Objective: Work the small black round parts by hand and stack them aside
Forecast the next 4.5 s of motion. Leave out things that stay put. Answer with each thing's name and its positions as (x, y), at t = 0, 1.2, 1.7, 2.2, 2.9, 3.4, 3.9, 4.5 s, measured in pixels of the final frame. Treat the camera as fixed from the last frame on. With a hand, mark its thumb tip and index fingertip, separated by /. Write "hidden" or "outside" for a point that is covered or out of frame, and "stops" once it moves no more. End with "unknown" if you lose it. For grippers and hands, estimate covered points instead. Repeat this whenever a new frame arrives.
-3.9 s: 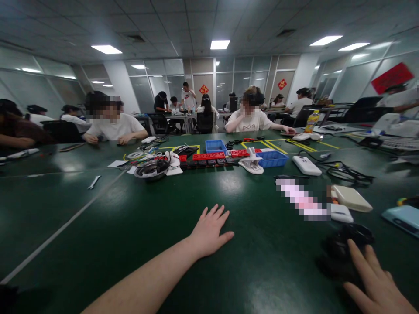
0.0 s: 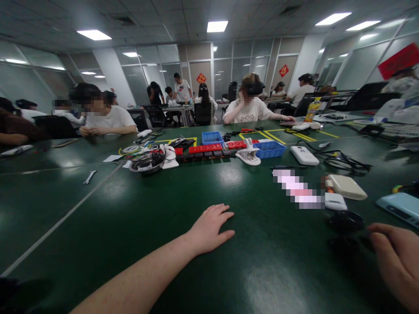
small black round part: (338, 227) (338, 227) (343, 242) (322, 257) (200, 198) (203, 196) (200, 203) (207, 199)
right hand: (366, 235)/(364, 232) (355, 229)/(359, 224) (341, 247)/(347, 239) (310, 266)/(304, 246) (198, 198)/(197, 194) (201, 195)/(196, 191) (206, 203)/(204, 212) (206, 182)/(207, 184)

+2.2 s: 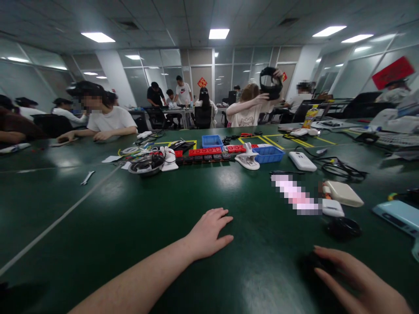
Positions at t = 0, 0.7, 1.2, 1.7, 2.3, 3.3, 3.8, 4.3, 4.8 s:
small black round part: (321, 264) (200, 201) (202, 199) (199, 207) (206, 203) (200, 203) (208, 203) (206, 206) (204, 210)
left hand: (234, 240)/(235, 219) (204, 217)/(202, 196) (202, 205)/(202, 197) (205, 218)/(208, 203) (211, 212)/(203, 197) (206, 214)/(208, 201) (211, 213)/(206, 203) (210, 215)/(211, 203) (209, 221)/(212, 211)
right hand: (309, 274)/(303, 253) (198, 202)/(197, 198) (201, 199)/(196, 195) (206, 207)/(204, 216) (206, 186)/(207, 187) (209, 200)/(205, 205) (205, 200)/(209, 191) (210, 206)/(202, 202) (213, 209)/(208, 220)

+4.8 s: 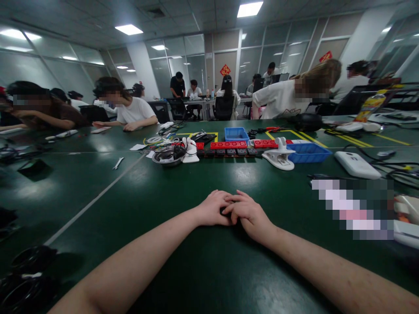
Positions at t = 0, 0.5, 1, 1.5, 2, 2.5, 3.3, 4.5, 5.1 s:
small black round part: (228, 212) (235, 211) (234, 209) (226, 211) (236, 208) (234, 212) (235, 212) (230, 212) (235, 209)
left hand: (233, 225)/(237, 213) (243, 232)/(234, 204) (238, 221)/(236, 205) (232, 224)/(238, 210) (241, 235)/(238, 195) (237, 224)/(237, 208) (241, 235)/(240, 201) (237, 226)/(237, 210) (240, 223)/(233, 208)
right hand: (241, 213)/(235, 225) (231, 207)/(234, 198) (231, 208)/(230, 203) (238, 219)/(229, 226) (232, 209)/(233, 197) (232, 211)/(229, 206) (240, 208)/(231, 204) (243, 216)/(232, 218) (231, 209)/(236, 205)

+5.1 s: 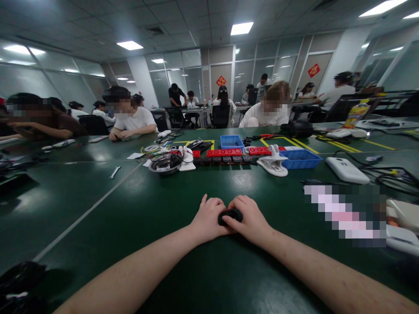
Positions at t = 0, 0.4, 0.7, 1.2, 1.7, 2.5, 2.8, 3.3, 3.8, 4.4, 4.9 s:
left hand: (235, 231)/(228, 215) (230, 230)/(230, 219) (231, 231)/(232, 221) (239, 240)/(231, 210) (230, 231)/(232, 216) (235, 235)/(233, 205) (234, 232)/(232, 215) (230, 232)/(234, 217) (230, 236)/(235, 221) (234, 233)/(229, 219) (229, 233)/(229, 225)
right hand: (225, 217)/(230, 213) (232, 220)/(224, 217) (234, 224)/(230, 234) (225, 217)/(231, 210) (228, 221)/(224, 215) (227, 219)/(227, 207) (225, 217)/(230, 215) (226, 218)/(224, 215) (236, 229)/(224, 232) (227, 219)/(231, 217) (232, 226)/(223, 227)

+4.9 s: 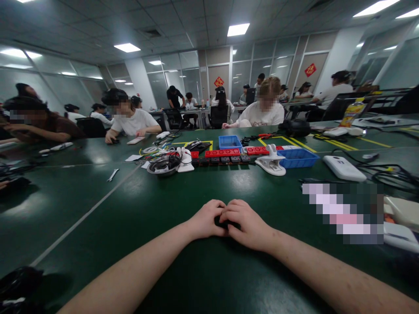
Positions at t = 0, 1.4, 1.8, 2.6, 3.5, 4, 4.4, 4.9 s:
left hand: (228, 233)/(227, 225) (231, 232)/(229, 218) (228, 236)/(231, 220) (239, 240)/(230, 216) (229, 240)/(232, 225) (237, 244)/(231, 215) (236, 238)/(230, 221) (229, 239)/(231, 228)
right hand: (230, 227)/(222, 227) (224, 218)/(228, 215) (230, 230)/(228, 241) (225, 218)/(230, 215) (234, 232)/(226, 242) (224, 219)/(228, 215) (224, 220)/(229, 218) (231, 228)/(222, 230)

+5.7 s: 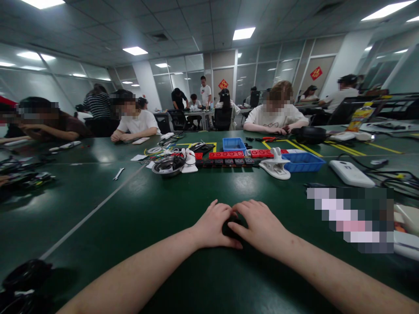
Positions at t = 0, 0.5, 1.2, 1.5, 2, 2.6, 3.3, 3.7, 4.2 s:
left hand: (242, 250)/(239, 218) (239, 243)/(235, 225) (233, 246)/(236, 229) (242, 253)/(240, 215) (242, 247)/(234, 225) (235, 243)/(234, 230) (240, 243)/(237, 220) (239, 241)/(233, 225) (237, 245)/(238, 231)
right hand: (231, 222)/(232, 217) (230, 226)/(232, 222) (238, 239)/(233, 254) (234, 226)/(230, 221) (232, 231)/(235, 223) (245, 237)/(233, 239) (228, 231)/(234, 219) (233, 235)/(232, 223) (251, 236)/(236, 249)

